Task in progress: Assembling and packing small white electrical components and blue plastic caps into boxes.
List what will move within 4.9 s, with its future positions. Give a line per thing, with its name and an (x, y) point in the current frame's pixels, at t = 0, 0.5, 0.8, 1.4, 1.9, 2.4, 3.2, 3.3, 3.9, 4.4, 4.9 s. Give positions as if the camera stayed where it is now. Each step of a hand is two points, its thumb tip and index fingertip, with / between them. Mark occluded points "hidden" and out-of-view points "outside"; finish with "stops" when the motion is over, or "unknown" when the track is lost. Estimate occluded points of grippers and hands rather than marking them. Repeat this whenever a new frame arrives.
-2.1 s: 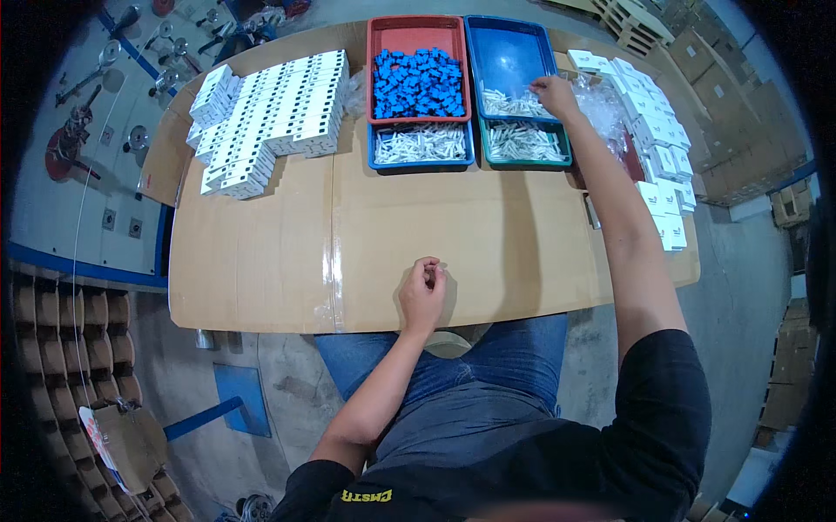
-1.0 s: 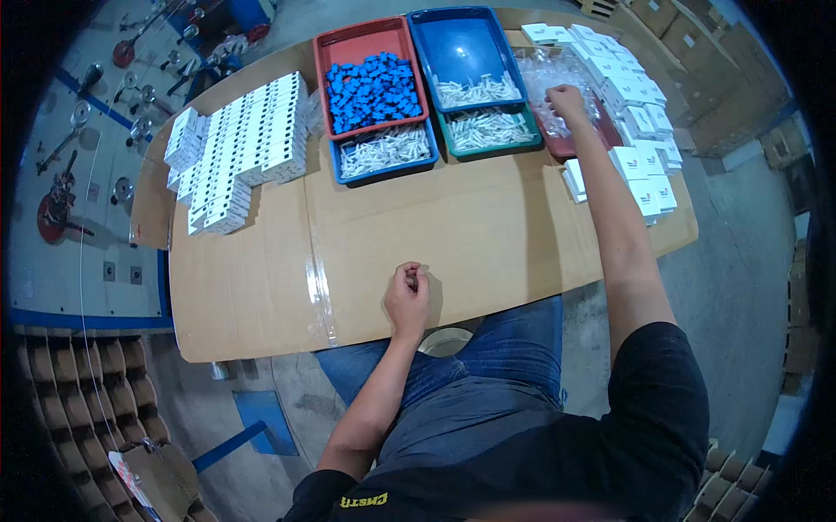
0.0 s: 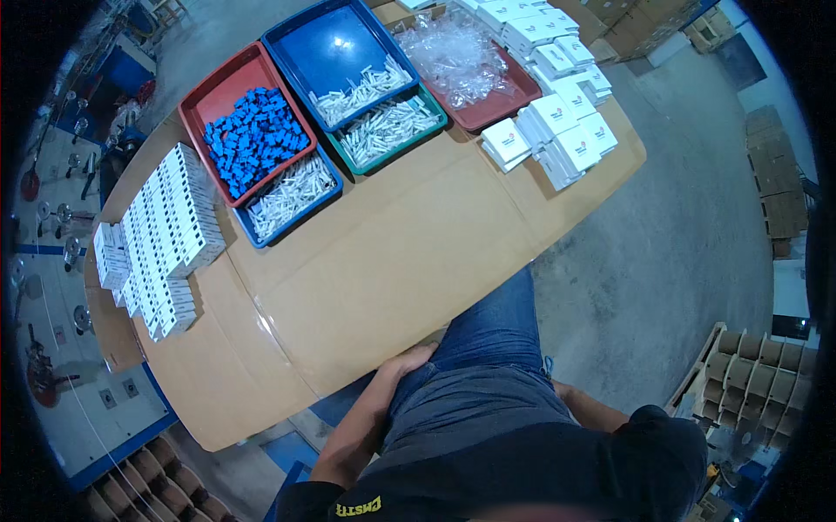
white square switch cover plate: (506, 141) (506, 141) (506, 141) (506, 141) (506, 141) (497, 143) (452, 233) (444, 235) (400, 297) (390, 310) (391, 311)
white square switch base: hidden hidden hidden hidden hidden (492, 153) (446, 241) (438, 242) (393, 294) (386, 304) (387, 303)
right hand: (541, 381)/(537, 369) (534, 382)/(526, 370) (536, 377)/(526, 365) (545, 304)/(545, 302) (503, 190)/(505, 173) (488, 171)/(497, 147) (443, 247)/(452, 221) (438, 250)/(442, 230) (412, 315)/(391, 267) (402, 342)/(376, 276) (408, 336)/(380, 279)

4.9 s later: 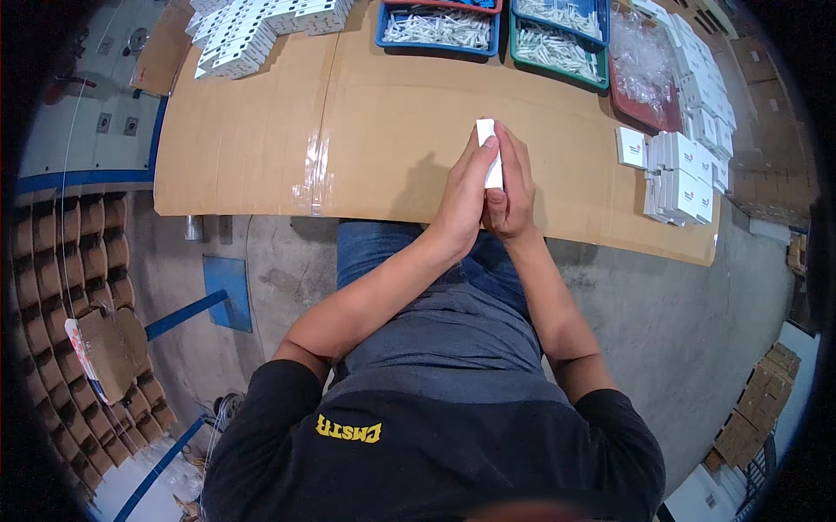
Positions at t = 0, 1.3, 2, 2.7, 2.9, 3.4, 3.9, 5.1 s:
white square switch cover plate: (494, 154) (488, 156) (485, 157) (483, 161) (473, 161) (482, 167) (481, 165) (484, 176)
white square switch base: (486, 151) (478, 155) (475, 154) (472, 159) (456, 167) (464, 169) (464, 170) (467, 178)
left hand: (487, 140)/(502, 142) (451, 127)/(475, 135) (467, 145)/(495, 151) (460, 139)/(487, 148) (433, 128)/(478, 142) (454, 138)/(492, 150) (451, 139)/(485, 148) (481, 213)/(474, 136)
right hand: (489, 189)/(499, 127) (483, 176)/(498, 120) (471, 182)/(482, 132) (492, 186)/(489, 124) (456, 212)/(472, 135) (473, 203)/(481, 138) (487, 197)/(480, 139) (489, 158)/(463, 159)

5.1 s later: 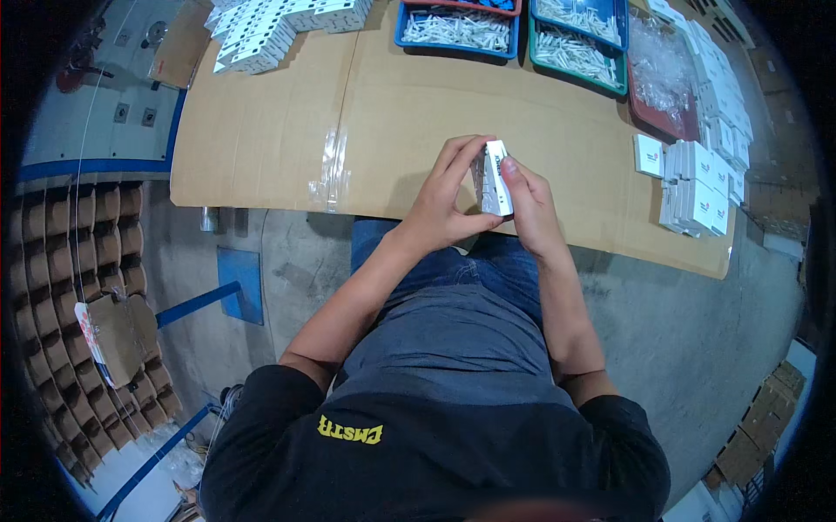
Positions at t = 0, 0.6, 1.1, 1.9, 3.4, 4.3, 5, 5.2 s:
white square switch cover plate: (500, 179) (516, 154) (516, 151) (528, 137) stops
white square switch base: (483, 180) (461, 150) (440, 139) (442, 136) stops
small clear plastic bag: hidden hidden hidden hidden (663, 23) (491, 151) (516, 158) (515, 155)
left hand: (496, 216)/(491, 138) (478, 177)/(444, 117) (442, 168)/(409, 115) (464, 161)/(419, 118) (454, 158)/(410, 119) (477, 143)/(482, 137) (501, 163)/(502, 160) (496, 152)/(495, 149)
right hand: (506, 161)/(480, 160) (532, 143)/(521, 139) (536, 150)/(548, 136) (519, 158)/(533, 141) (658, 31)/(662, 30) (503, 169)/(505, 157) (536, 160)/(541, 153) (533, 164)/(539, 152)

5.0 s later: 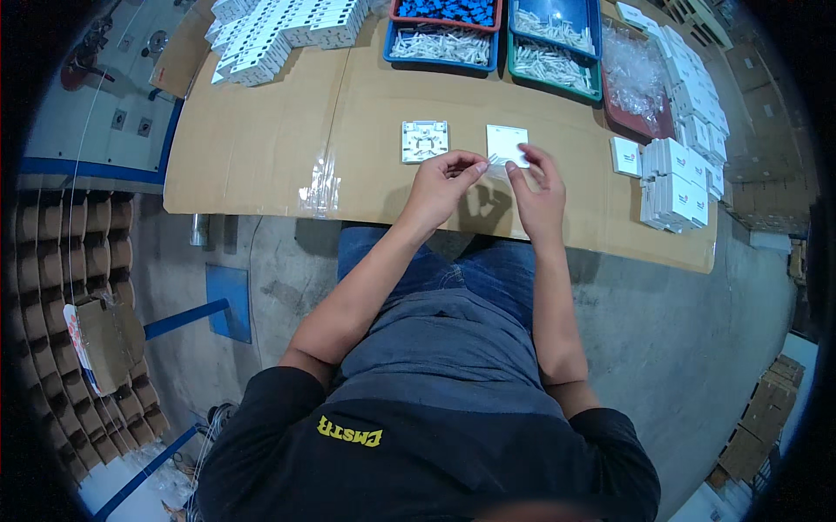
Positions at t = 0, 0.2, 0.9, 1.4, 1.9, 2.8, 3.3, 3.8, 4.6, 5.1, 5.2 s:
small clear plastic bag: (498, 162) (497, 158) (480, 154) (482, 155) (481, 161) (472, 152) (466, 177) (459, 180) (464, 184) (453, 197) (454, 200)
left hand: (484, 166)/(485, 165) (478, 156)/(478, 154) (479, 162)/(481, 162) (488, 170)/(487, 168) (470, 152)/(472, 152) (448, 144)/(460, 143) (473, 191)/(475, 155) (472, 191)/(473, 166) (463, 167)/(472, 180) (457, 178)/(468, 194) (459, 183)/(468, 197)
right hand: (517, 162)/(520, 156) (513, 164)/(518, 153) (486, 173)/(487, 164) (501, 162)/(498, 155) (490, 168)/(495, 152) (494, 166)/(491, 154) (482, 177)/(478, 169) (471, 186)/(466, 176) (474, 189)/(472, 186) (470, 198)/(465, 194) (470, 199)/(464, 193)

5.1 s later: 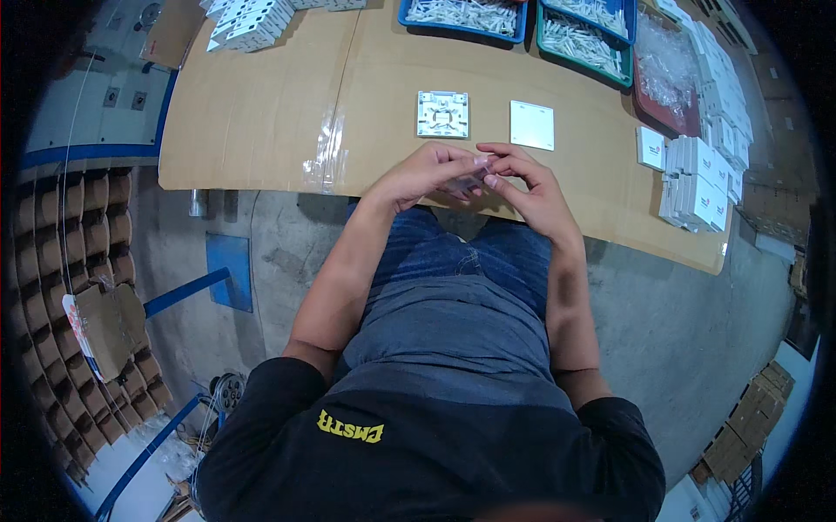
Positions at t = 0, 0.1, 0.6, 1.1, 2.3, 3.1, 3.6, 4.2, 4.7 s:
small clear plastic bag: (472, 177) (473, 181) (468, 169) (465, 138) (459, 170) (455, 175) (457, 174) (458, 169) (463, 161)
small white plastic pin: hidden hidden hidden hidden hidden hidden hidden (593, 39) (560, 55)
left hand: (478, 158)/(487, 174) (479, 163)/(487, 178) (473, 155)/(488, 165) (441, 117)/(473, 115) (469, 174)/(467, 164) (466, 182)/(463, 166) (462, 180)/(462, 165) (466, 175)/(463, 159) (472, 172)/(468, 155)
right hand: (491, 180)/(485, 176) (490, 181)/(484, 175) (493, 176)/(486, 162) (488, 152)/(475, 152) (572, 84)/(570, 83) (585, 32)/(581, 27) (577, 51)/(575, 48) (597, 38)/(599, 36) (558, 68)/(566, 65)

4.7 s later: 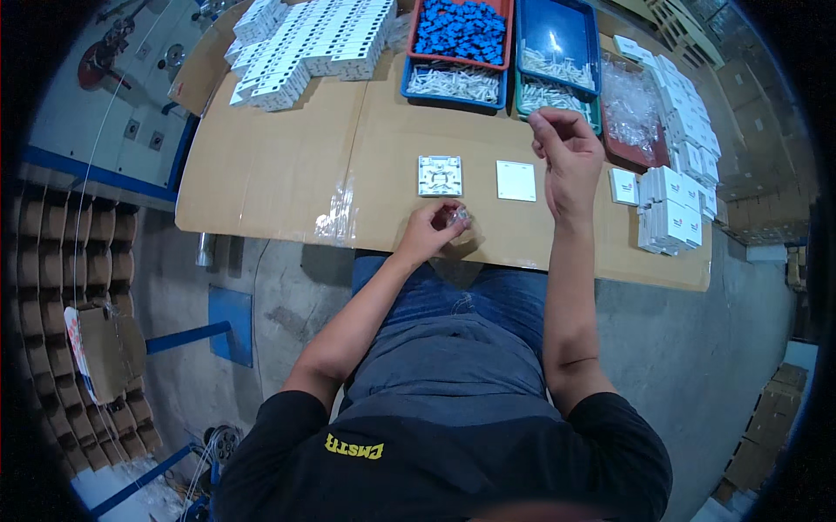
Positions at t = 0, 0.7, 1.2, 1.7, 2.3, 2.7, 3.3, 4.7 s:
small clear plastic bag: (457, 217) (448, 201) (424, 191) (433, 207) (440, 218) (433, 212) (443, 204) (441, 208)
small white plastic pin: (529, 115) (453, 192) hidden hidden hidden hidden hidden hidden
small white plastic pin: hidden hidden hidden hidden (466, 86) (454, 104) (445, 192) (437, 214)
left hand: (465, 225)/(461, 211) (467, 211)/(456, 181) (397, 179)/(437, 172) (412, 192)/(446, 194) (423, 200)/(457, 208) (417, 196)/(450, 203) (428, 192)/(459, 199) (430, 192)/(460, 200)
right hand: (528, 126)/(535, 122) (467, 192)/(468, 183) (484, 167)/(483, 161) (480, 109)/(481, 106) (466, 86)/(464, 82) (459, 102)/(458, 97) (454, 192)/(453, 187) (446, 207)/(447, 204)

